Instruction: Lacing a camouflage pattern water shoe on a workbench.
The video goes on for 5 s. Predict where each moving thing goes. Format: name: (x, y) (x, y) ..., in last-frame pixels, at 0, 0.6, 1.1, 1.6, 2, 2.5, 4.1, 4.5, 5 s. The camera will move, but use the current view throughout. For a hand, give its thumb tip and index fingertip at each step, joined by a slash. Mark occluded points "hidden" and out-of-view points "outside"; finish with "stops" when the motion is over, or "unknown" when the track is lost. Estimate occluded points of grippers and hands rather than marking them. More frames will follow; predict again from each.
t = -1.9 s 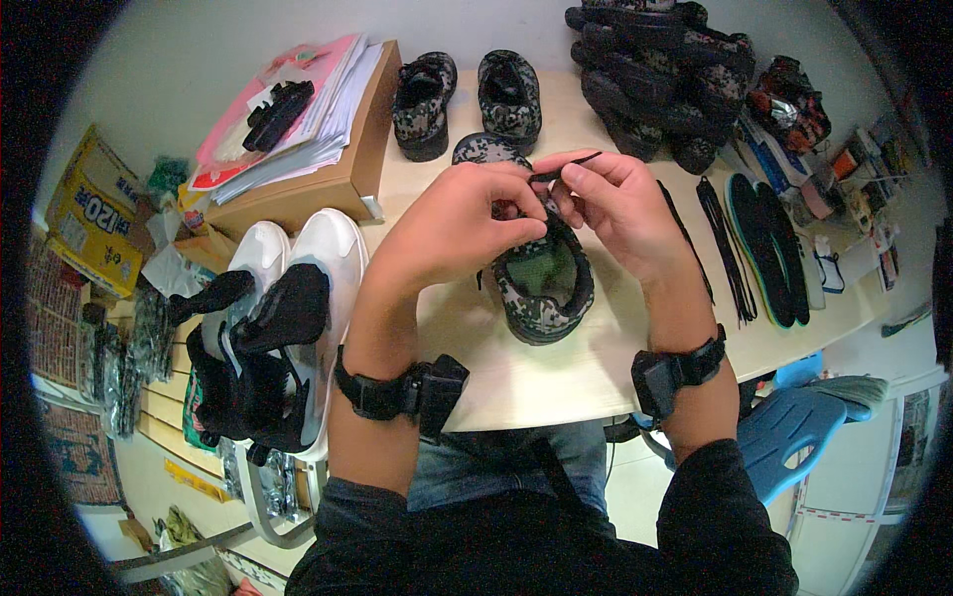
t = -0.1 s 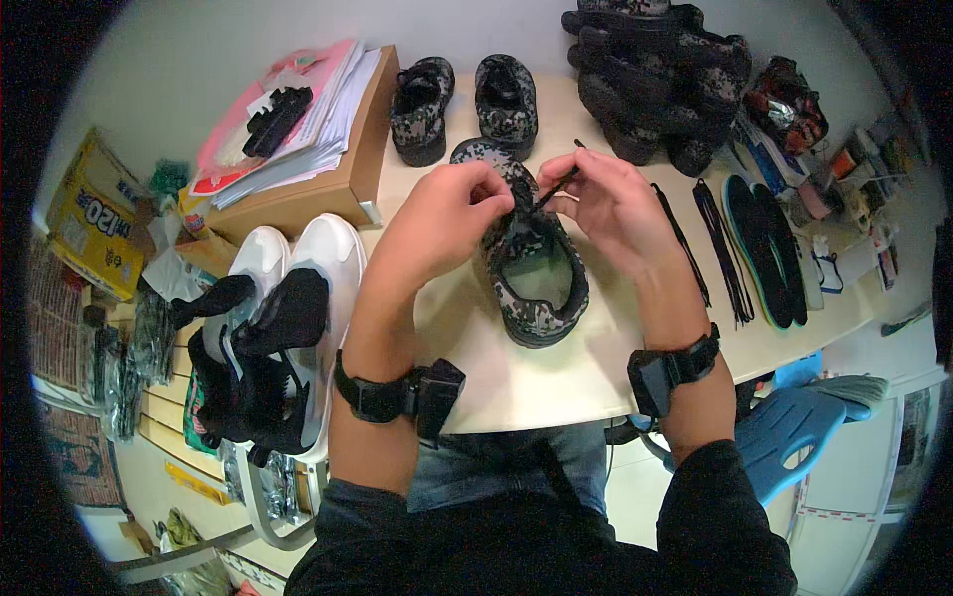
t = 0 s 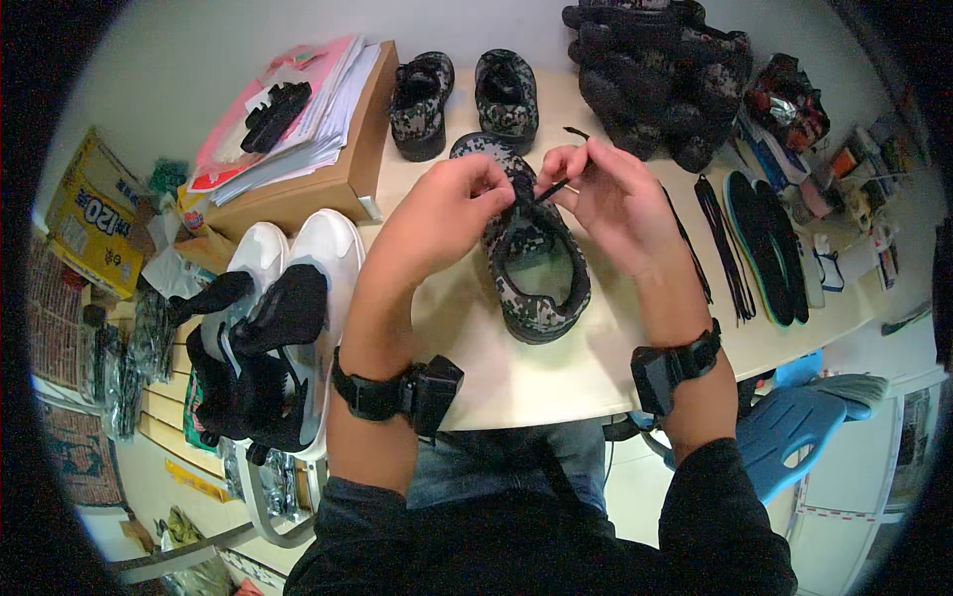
black shoelace: (536, 200) (538, 216) (539, 224) (545, 237) (529, 206) (531, 184) (525, 228) (528, 232) (540, 219)
left hand: (511, 200)/(504, 196) (501, 203)/(505, 210) (508, 221)/(494, 223) (501, 217)/(488, 216) (493, 195)/(480, 194) (515, 174)/(506, 166) (491, 232)/(477, 231) (509, 172)/(504, 158) (531, 180)/(509, 170)
right hand: (597, 141)/(571, 169) (561, 173)/(556, 180) (585, 236)/(586, 232) (583, 262)/(578, 260) (534, 208)/(520, 219) (548, 172)/(533, 184) (561, 222)/(562, 212) (560, 248)/(573, 220) (594, 221)/(579, 180)

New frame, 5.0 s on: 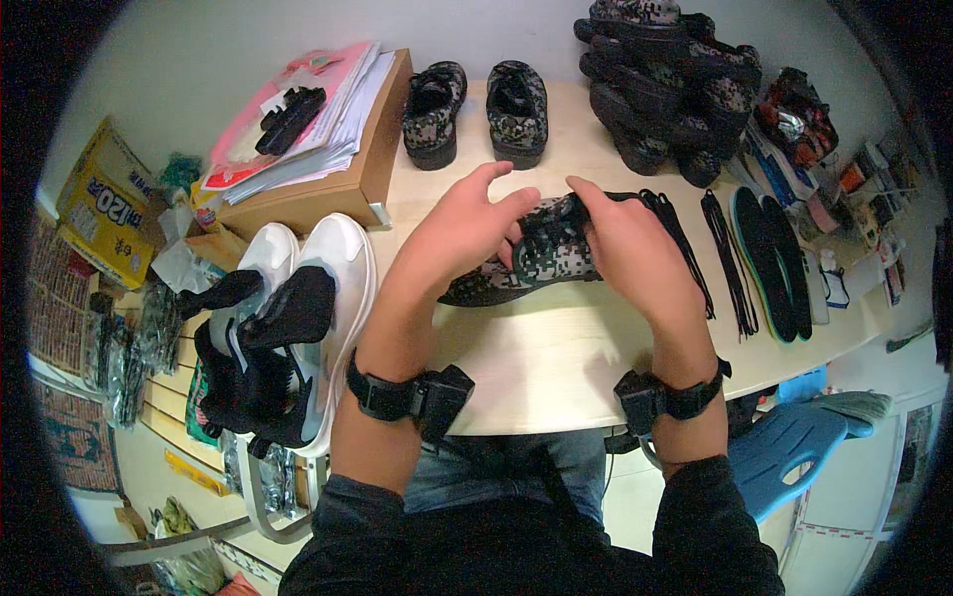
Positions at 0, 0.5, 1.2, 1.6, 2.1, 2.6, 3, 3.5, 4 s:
camouflage shoe: (539, 250) (532, 248) (548, 226) (547, 237) (537, 195) (478, 12) (489, 63) (484, 67) (482, 51)
black shoelace: (545, 228) (537, 224) (543, 215) (546, 210) (544, 168) outside (494, 43) (491, 45) (487, 29)
left hand: (537, 189)/(517, 179) (493, 184)/(483, 180) (573, 249)/(554, 187) (548, 252)/(543, 196) (508, 171)/(487, 127) (494, 188)/(497, 186) (504, 192)/(505, 193) (483, 193)/(474, 170) (451, 184)/(409, 147)
right hand: (599, 231)/(585, 190) (580, 209)/(577, 174) (597, 169)/(585, 143) (633, 201)/(625, 177) (625, 216)/(639, 189) (555, 25)/(571, 14) (551, 62)/(558, 47) (545, 60)/(558, 40) (587, 27)/outside

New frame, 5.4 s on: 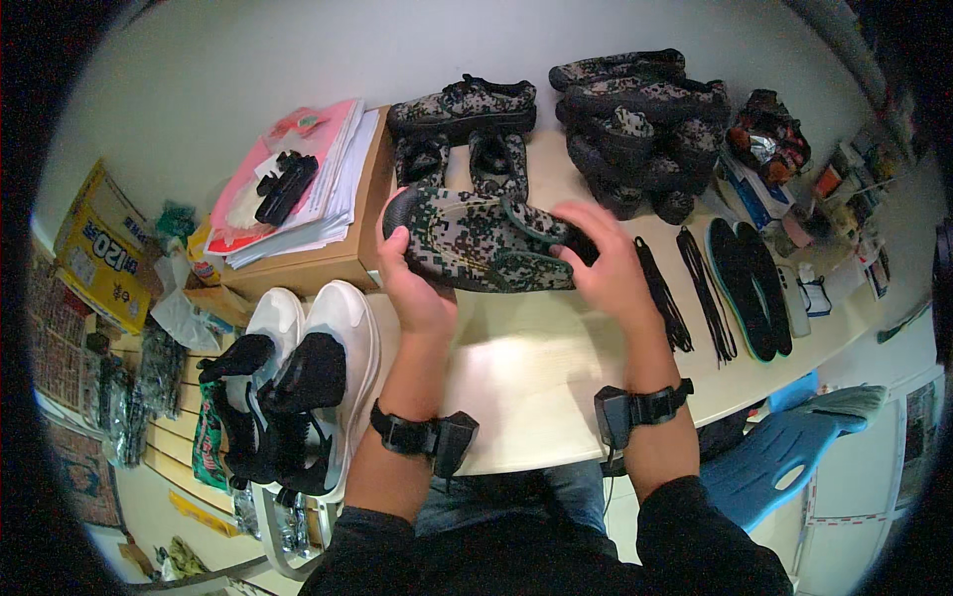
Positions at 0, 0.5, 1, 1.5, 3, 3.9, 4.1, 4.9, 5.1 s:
camouflage shoe: (488, 241) (497, 264) (513, 291) (521, 292) (500, 304) stops
black shoelace: hidden hidden hidden (660, 245) (544, 195) (506, 244) (503, 241) (482, 247) (491, 240)
left hand: (395, 230)/(406, 196) (404, 237)/(412, 213) (505, 279)/(497, 253) (507, 284)/(503, 262) (367, 214)/(383, 219) (494, 231)/(530, 227) (482, 225)/(518, 217) (440, 208)/(465, 203) (425, 210)/(445, 205)
right hand: (569, 246)/(566, 208) (572, 230)/(575, 223) (603, 240)/(591, 227) (654, 236)/(658, 233) (741, 207)/(741, 200) (503, 265)/(500, 257) (507, 270)/(507, 271) (506, 279)/(497, 287) (539, 268)/(520, 278)

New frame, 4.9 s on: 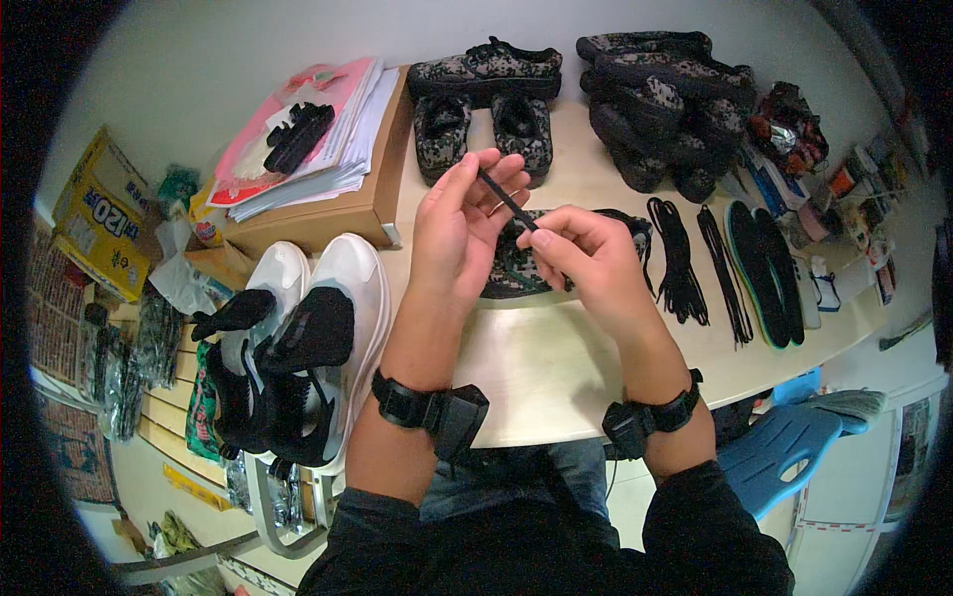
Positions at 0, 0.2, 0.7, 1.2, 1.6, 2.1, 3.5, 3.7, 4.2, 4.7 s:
black shoelace: (509, 201) (520, 193) (535, 206) (541, 216) (532, 225) (531, 227) (522, 221) (522, 233) stops
left hand: (466, 158)/(492, 156) (448, 162)/(469, 159) (459, 167)/(479, 182) (507, 194)/(520, 216) (508, 209)/(515, 221) (515, 256)/(518, 252) (518, 269)/(516, 253) (519, 276)/(513, 256) (515, 279)/(502, 252) (509, 279)/(500, 255)
right hand: (536, 234)/(524, 243) (575, 222)/(552, 233) (606, 248)/(584, 250) (540, 238)/(541, 230) (532, 259)/(539, 246) (532, 262)/(534, 248) (542, 237)/(545, 238) (531, 248)/(544, 265) (533, 242)/(522, 261) (529, 246)/(516, 267)

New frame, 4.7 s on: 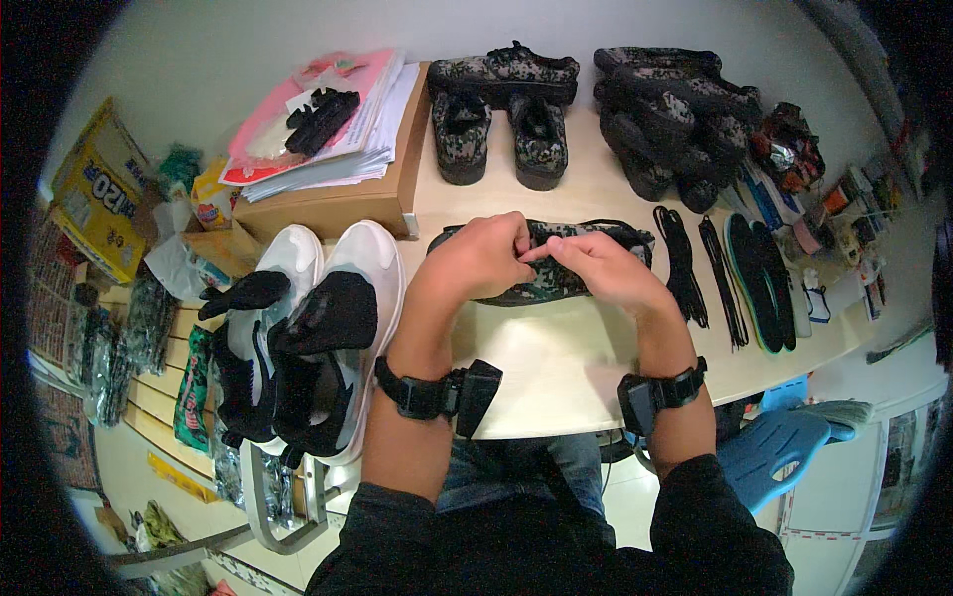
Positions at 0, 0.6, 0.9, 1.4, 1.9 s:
camouflage shoe: (543, 268) (547, 259) (548, 261) (560, 276) (562, 276)
black shoelace: (542, 234) (631, 228) (524, 235) (553, 216) (571, 216)
left hand: (522, 275)/(514, 251) (526, 214)/(534, 199) (530, 223)/(542, 206) (548, 238)/(561, 224) (548, 216)/(548, 233)
right hand: (547, 244)/(531, 264) (742, 192)/(745, 184) (625, 202)/(619, 182) (574, 212)/(577, 210) (601, 221)/(605, 216)

